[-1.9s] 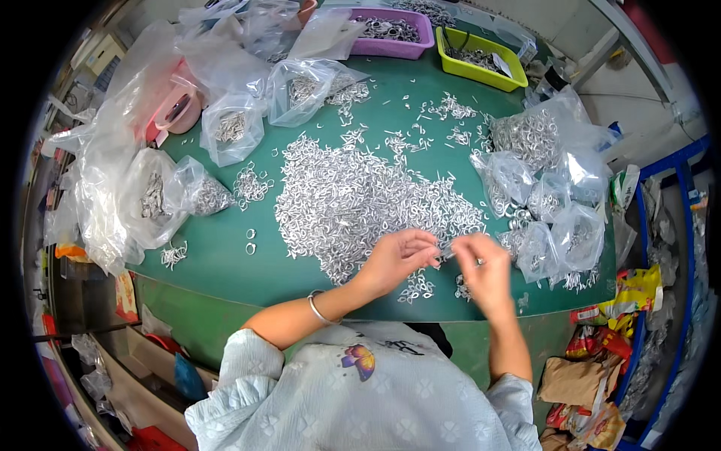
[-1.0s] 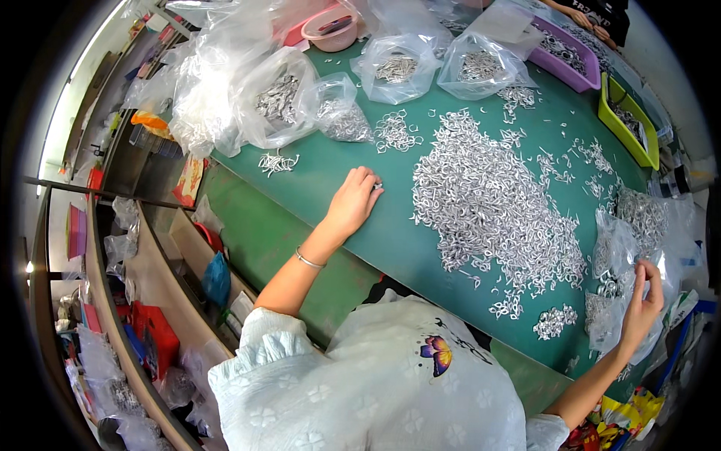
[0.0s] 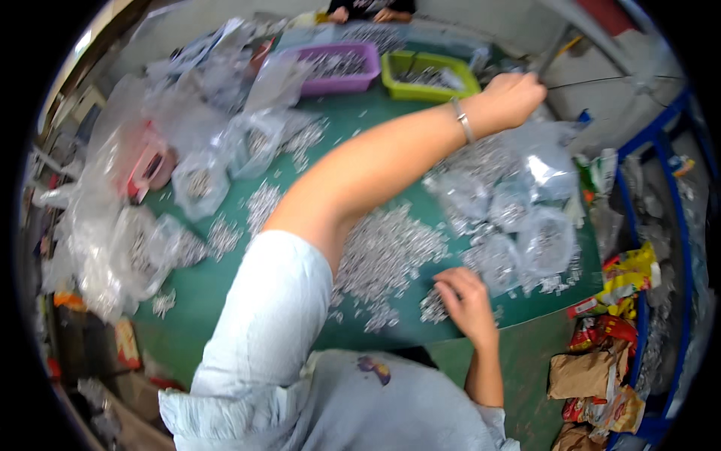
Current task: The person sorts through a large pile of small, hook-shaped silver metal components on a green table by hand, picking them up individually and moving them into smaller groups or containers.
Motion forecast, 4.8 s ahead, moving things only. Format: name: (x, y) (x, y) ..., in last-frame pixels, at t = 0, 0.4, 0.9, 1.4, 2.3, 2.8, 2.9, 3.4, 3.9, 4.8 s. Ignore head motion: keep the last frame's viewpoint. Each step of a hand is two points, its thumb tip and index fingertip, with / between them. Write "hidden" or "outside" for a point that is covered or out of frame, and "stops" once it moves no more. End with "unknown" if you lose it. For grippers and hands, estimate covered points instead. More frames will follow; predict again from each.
left hand: (533, 104)/(530, 98) (333, 218)/(335, 205) (286, 263)/(287, 254) (309, 278)/(317, 261) (318, 283)/(317, 265) (321, 284)/(322, 268) (321, 280)/(322, 264) (318, 267)/(318, 247) (323, 266)/(330, 247) (320, 266)/(325, 247)
right hand: (439, 287)/(440, 280) (388, 278)/(385, 258) (359, 271)/(355, 253) (357, 271)/(352, 259) (337, 266)/(341, 259) (346, 270)/(340, 263) (347, 269)/(340, 263) (458, 297)/(457, 289) (334, 254)/(324, 225) (349, 254)/(346, 246)

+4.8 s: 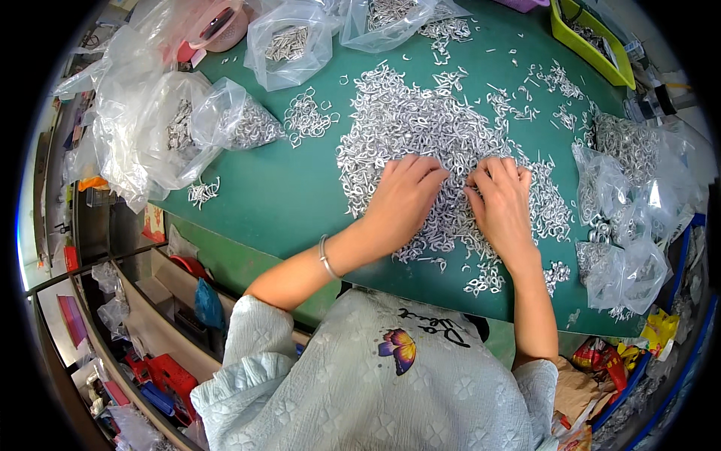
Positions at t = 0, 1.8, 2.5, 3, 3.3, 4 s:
left hand: (432, 194)/(447, 173) (442, 191)/(448, 187) (519, 282)/(536, 273) (445, 208)/(452, 197) (437, 196)/(441, 189) (514, 285)/(528, 279)
right hand: (470, 190)/(472, 180) (497, 204)/(498, 199) (559, 266)/(559, 259) (474, 203)/(470, 195) (465, 198)/(459, 195) (558, 271)/(563, 270)

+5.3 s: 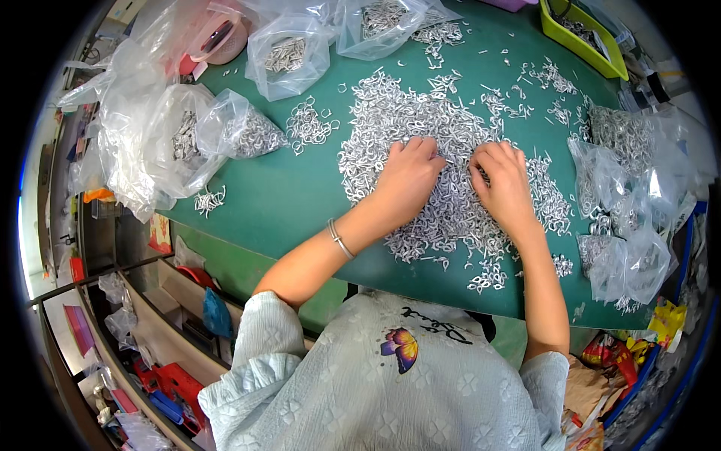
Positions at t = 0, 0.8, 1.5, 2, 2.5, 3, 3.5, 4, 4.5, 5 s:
left hand: (433, 175)/(439, 168) (441, 195)/(445, 187) (398, 154)/(411, 142) (396, 138)/(409, 131) (404, 144)/(406, 127) (403, 149)/(404, 139) (396, 139)/(398, 128) (391, 149)/(396, 138) (397, 148)/(403, 145) (413, 132)/(411, 123)
right hand: (475, 169)/(476, 163) (460, 147)/(454, 126) (477, 199)/(466, 182) (448, 144)/(446, 132) (461, 151)/(459, 142) (457, 135)/(462, 136) (461, 116)/(463, 110) (477, 133)/(479, 131) (462, 131)/(460, 126) (440, 126)/(438, 114)

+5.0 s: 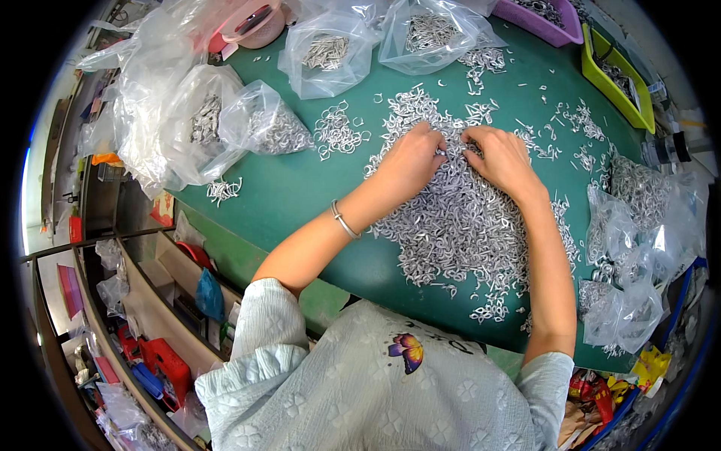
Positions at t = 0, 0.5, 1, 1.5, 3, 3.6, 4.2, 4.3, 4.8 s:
small blocky silver metal piece: hidden hidden hidden hidden hidden (411, 209) (298, 193) (299, 193) (303, 196)
left hand: (441, 156)/(441, 146) (436, 159)/(439, 151) (440, 158)/(442, 152) (441, 152)/(442, 152) (407, 196)/(410, 194) (408, 204)/(421, 198) (295, 189)/(298, 180) (315, 193)/(322, 180) (531, 297)/(550, 291)
right hand: (469, 153)/(469, 141) (471, 151)/(470, 147) (465, 156)/(468, 144) (502, 162)/(493, 156) (485, 193)/(493, 194) (496, 198)/(483, 196) (492, 225)/(476, 224) (502, 230)/(487, 226) (570, 294)/(566, 289)

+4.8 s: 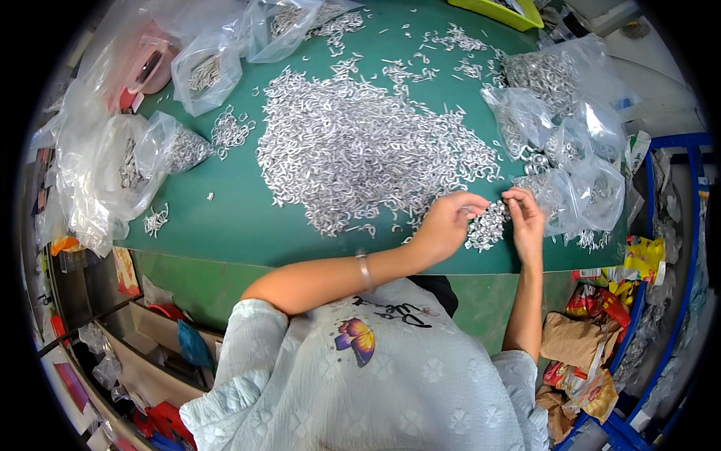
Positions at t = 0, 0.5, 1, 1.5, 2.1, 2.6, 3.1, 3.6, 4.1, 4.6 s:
handful of small silver parts: hidden hidden hidden hidden (485, 244) (458, 279) (448, 279) (443, 303) (590, 187) hidden
left hand: (463, 212)/(481, 199) (452, 243)/(482, 213) (473, 241)/(487, 211) (477, 297)/(487, 292) (467, 245)/(497, 254) (471, 253)/(492, 262) (461, 255)/(482, 265) (463, 288)/(464, 298) (602, 170)/(599, 177) (480, 294)/(487, 304)
right hand: (509, 199)/(503, 196) (497, 217)/(493, 202) (492, 221)/(489, 199) (485, 230)/(483, 206) (487, 252)/(496, 233) (465, 291)/(468, 278) (455, 297)/(457, 286) (535, 261)/(544, 251) (549, 239)/(560, 232) (503, 239)/(502, 221)

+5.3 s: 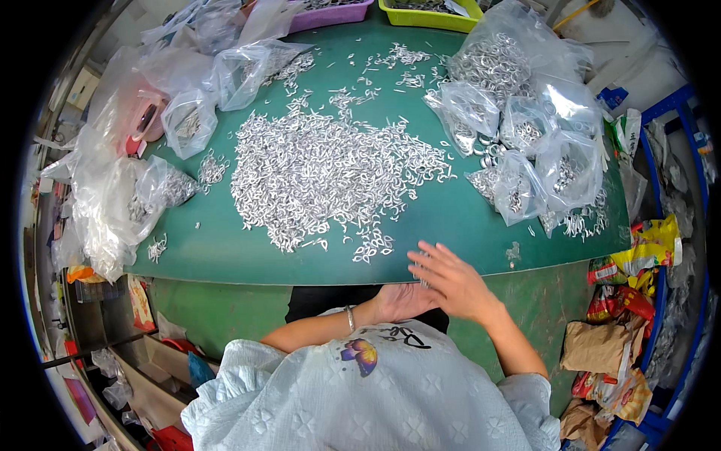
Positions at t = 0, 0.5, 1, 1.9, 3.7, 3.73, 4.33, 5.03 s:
small heap of silver parts: (421, 284) (418, 312) hidden hidden hidden hidden hidden hidden
left hand: (412, 264)/(444, 274) (435, 289)/(445, 295) (582, 146)/(587, 155) (334, 183)/(336, 157) (321, 195)/(325, 175) (318, 195)/(323, 175) (298, 197)/(305, 179) (326, 215)/(327, 198)
right hand: (424, 291)/(413, 269) (494, 262)/(493, 248) (497, 241)/(496, 229) (400, 147)/(397, 135) (387, 182)/(381, 168) (386, 183)/(380, 170) (385, 193)/(383, 181) (382, 182)/(380, 178)

